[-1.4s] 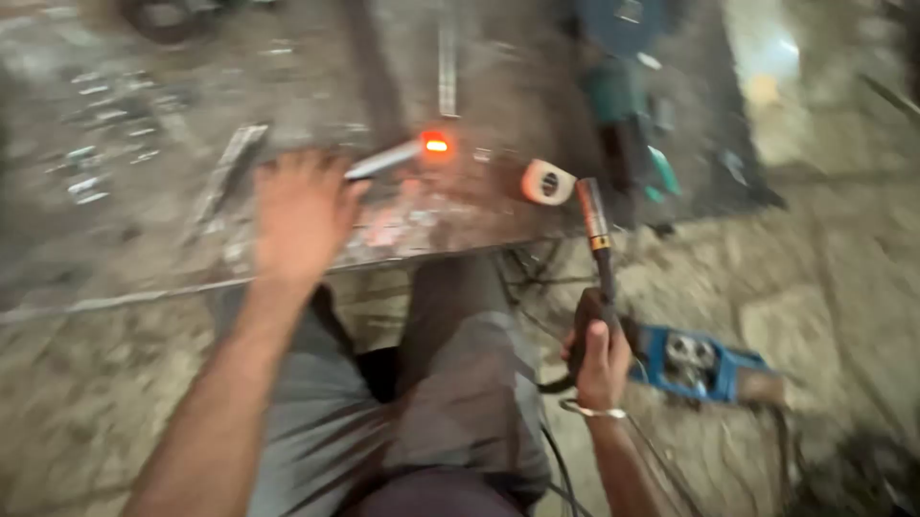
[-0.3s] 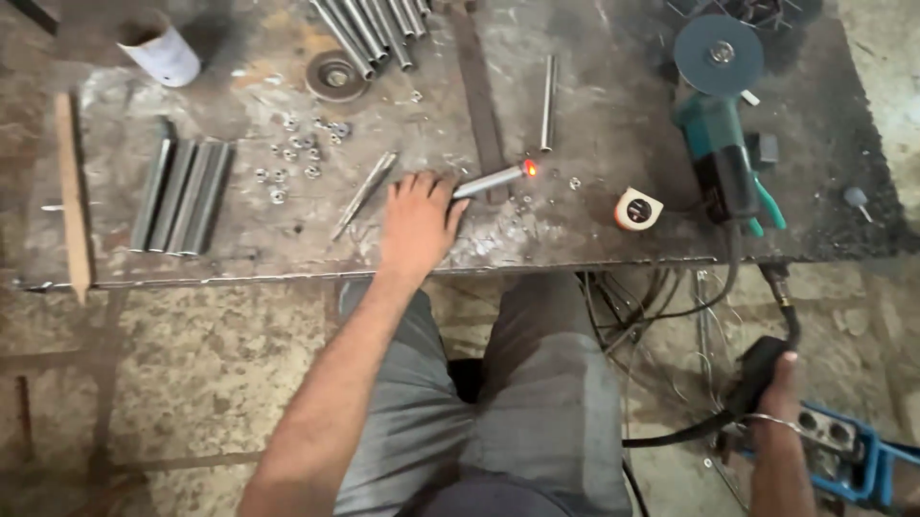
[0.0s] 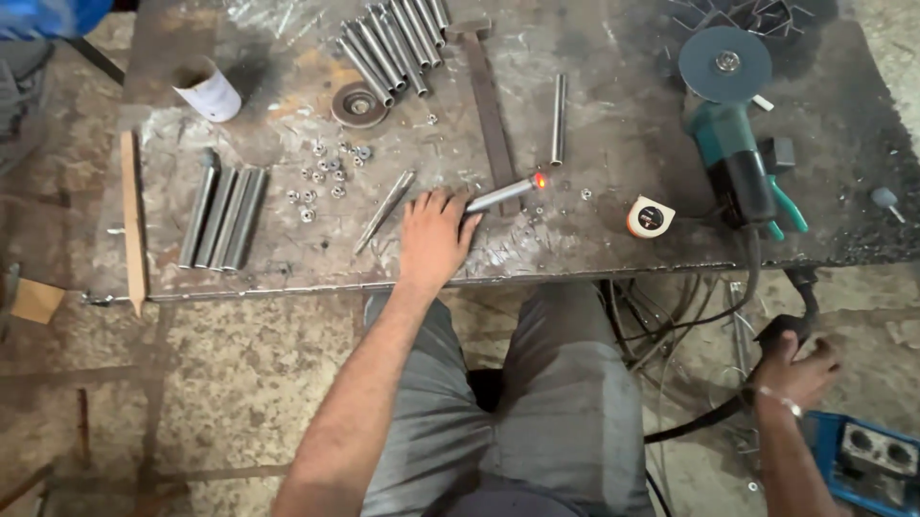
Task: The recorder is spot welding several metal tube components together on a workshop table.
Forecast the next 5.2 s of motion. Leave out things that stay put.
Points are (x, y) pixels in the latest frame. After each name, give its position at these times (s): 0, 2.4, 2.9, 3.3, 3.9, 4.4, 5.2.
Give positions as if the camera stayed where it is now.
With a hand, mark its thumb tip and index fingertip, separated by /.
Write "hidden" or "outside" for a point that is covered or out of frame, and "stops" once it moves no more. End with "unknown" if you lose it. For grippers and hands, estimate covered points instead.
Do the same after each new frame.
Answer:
steel tube with welded end: (499, 195) (367, 55) stops
open steel tube: (246, 220) (246, 220) (255, 205) (203, 207) (230, 219) (235, 219) (465, 225)
welding torch: (786, 327) hidden hidden hidden hidden hidden (731, 408)
left hand: (479, 221)/(467, 193) (190, 161)/(179, 157) (253, 227)/(242, 223) (216, 233)/(191, 231) (237, 240)/(212, 237) (244, 240)/(222, 242) (470, 250)/(451, 228)

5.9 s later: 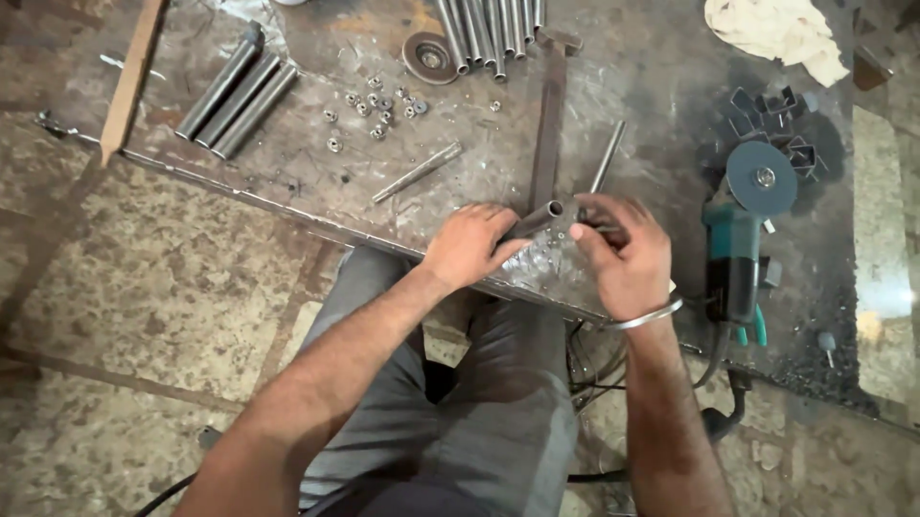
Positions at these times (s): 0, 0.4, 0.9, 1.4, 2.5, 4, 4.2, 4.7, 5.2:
open steel tube: (526, 225) (523, 224) (524, 222) (528, 221) (535, 220) (528, 217) (529, 206) (542, 188) (551, 202)
small round metal nut: (581, 214) (554, 207) (556, 204) (564, 201) stops
left hand: (527, 246)/(511, 223) (525, 244)/(507, 223) (525, 243)/(508, 221) (529, 243)/(512, 223) (540, 228)/(549, 198) (540, 219)/(548, 195) (542, 200)/(541, 192) (556, 191)/(544, 195) (561, 190)/(550, 193)
right hand: (575, 229)/(585, 198) (553, 219)/(559, 193) (551, 219)/(561, 191) (551, 217)/(556, 193) (557, 216)/(562, 192) (556, 211)/(562, 192) (555, 208)/(564, 192) (560, 211)/(565, 186) (556, 219)/(569, 191)

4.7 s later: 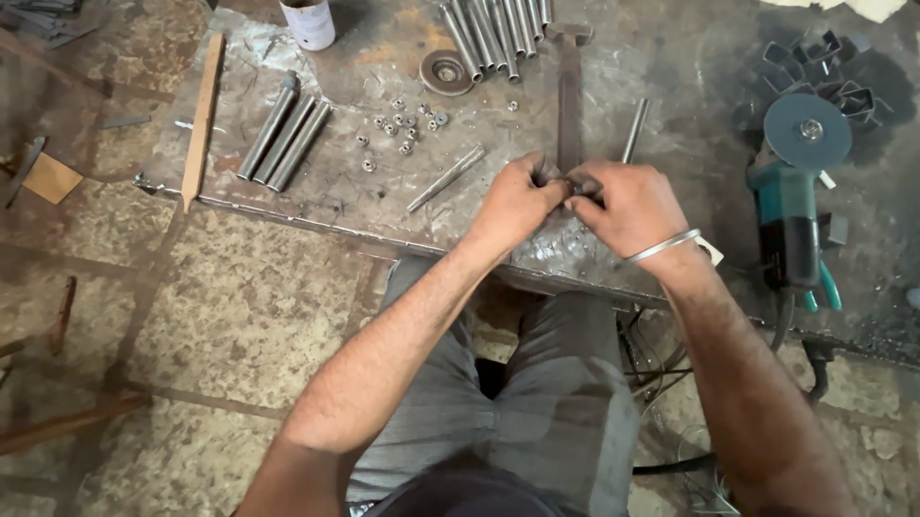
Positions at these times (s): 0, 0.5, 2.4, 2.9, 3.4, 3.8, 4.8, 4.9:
open steel tube: (551, 185) (557, 198) (540, 226) (543, 223) (541, 226) (540, 228) stops
welding torch: (818, 381) (818, 381) (784, 449) (801, 446) (644, 351) (633, 339) stops
small round metal nut: (572, 187) (575, 191) (560, 209) stops
left hand: (566, 186)/(556, 192) (571, 185)/(560, 189) (555, 203)/(556, 203) stops
right hand: (570, 205)/(573, 181) (570, 214)/(581, 185) (761, 458)/(740, 463) (762, 481)/(746, 448) (650, 388)/(638, 393) (639, 378)/(630, 390) (632, 375)/(625, 374) (631, 375)/(622, 365)

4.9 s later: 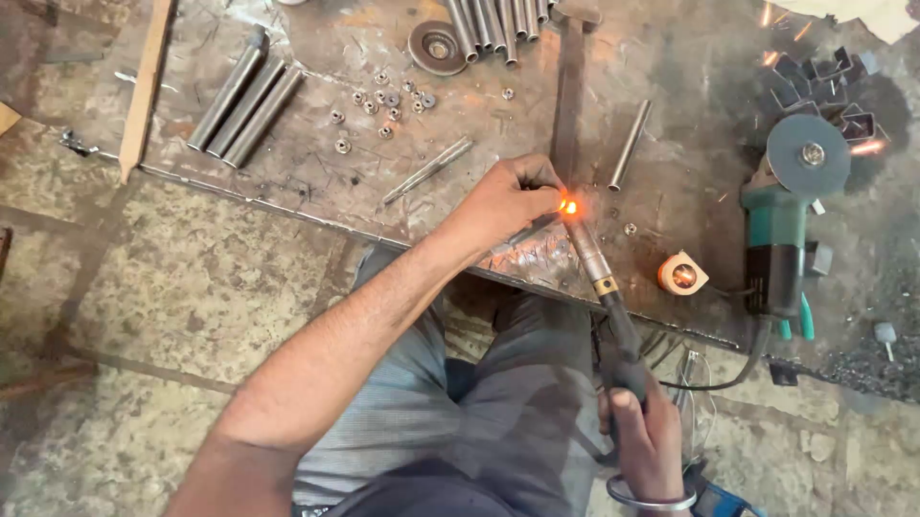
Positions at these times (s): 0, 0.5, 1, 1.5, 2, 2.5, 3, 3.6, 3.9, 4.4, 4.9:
open steel tube: (536, 225) (536, 226) (542, 222) (558, 232) (558, 218) (547, 230) (545, 234) stops
welding torch: (621, 346) (642, 344) (653, 358) (646, 377) (671, 394) (628, 367) (625, 353) (616, 343) stops
small round metal nut: (568, 205) (570, 210) (570, 204) (593, 219) (602, 218) (593, 229) (590, 231) (589, 230) (587, 230) hidden hidden
left hand: (561, 198)/(556, 200) (556, 202)/(558, 200) (551, 197)/(559, 192) (555, 251)/(557, 223) (541, 233)/(543, 207) (530, 240)/(531, 215) (525, 248)/(526, 225) (523, 251)/(526, 226) (522, 250)/(526, 226) (525, 251)/(527, 228) (512, 251)/(521, 230)
right hand: (619, 384)/(610, 369) (633, 387)/(623, 360) (646, 399)/(633, 394) (642, 414)/(630, 416) (665, 429)/(642, 423) (633, 403)/(617, 404) (628, 386)/(614, 398) (617, 377)/(610, 392) (614, 374)/(608, 388) (614, 373)/(606, 380) (614, 375)/(608, 390)

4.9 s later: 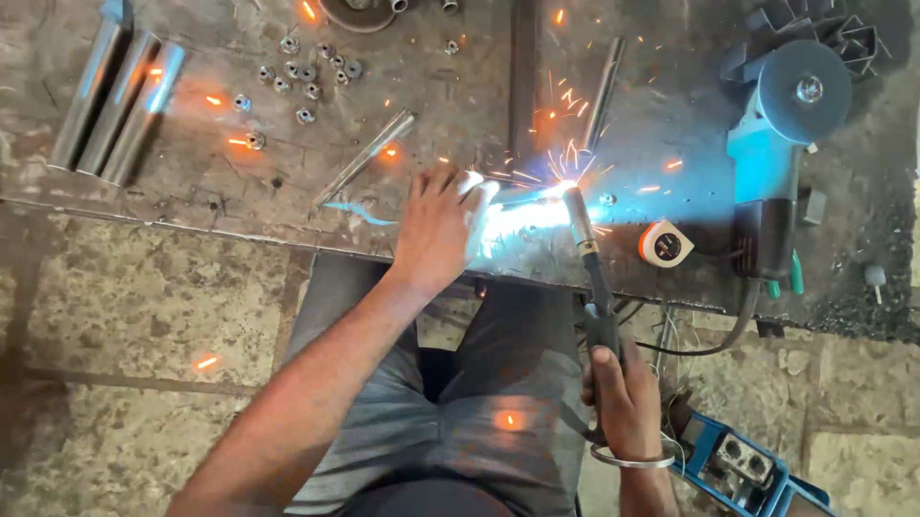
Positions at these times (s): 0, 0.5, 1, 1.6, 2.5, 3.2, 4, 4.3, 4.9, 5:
welding torch: (599, 306) (598, 305) (597, 306) (619, 310) (609, 301) (602, 293) stops
small round metal nut: hidden hidden hidden (572, 193) (565, 168) (565, 172) hidden hidden hidden hidden
right hand: (600, 346)/(593, 357) (598, 345)/(590, 354) (596, 345)/(587, 354) (615, 349)/(603, 335) (611, 339)/(598, 353) (605, 333)/(595, 346) stops

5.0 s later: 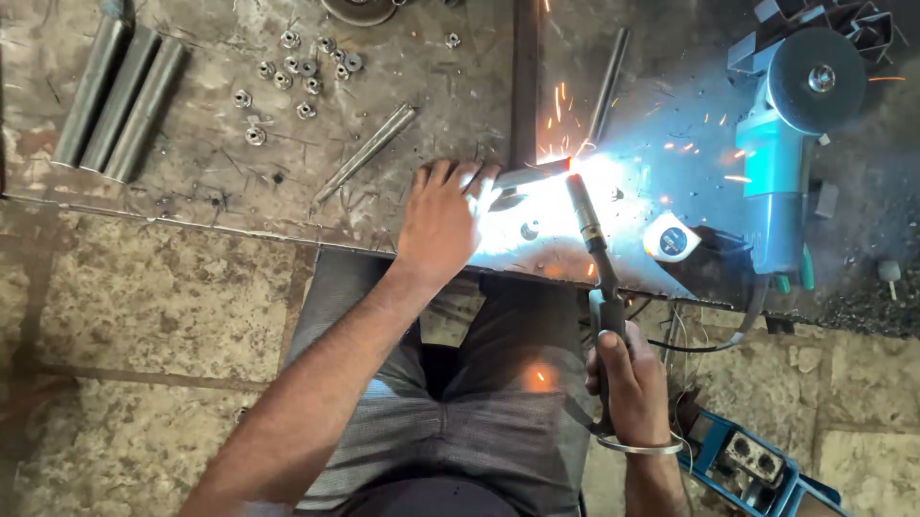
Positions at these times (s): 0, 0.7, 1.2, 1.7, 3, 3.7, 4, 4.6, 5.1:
welding torch: (607, 292) (624, 300) (624, 305) (614, 293) (610, 289) (608, 288) (608, 286) (623, 293) (625, 292)
left hand: (474, 207)/(489, 164) (496, 195)/(492, 168) (499, 193)/(495, 163) (498, 197)/(496, 166) (484, 197)/(488, 169) (474, 200)/(490, 163) (479, 193)/(484, 165) (506, 192)/(501, 165) (501, 190)/(499, 161)
right hand: (606, 329)/(596, 343) (623, 342)/(610, 331) (626, 346)/(608, 355) (618, 333)/(604, 344) (611, 328)/(601, 338) (610, 326)/(597, 334) (608, 324)/(596, 334) (624, 335)/(609, 335) (627, 333)/(611, 344)

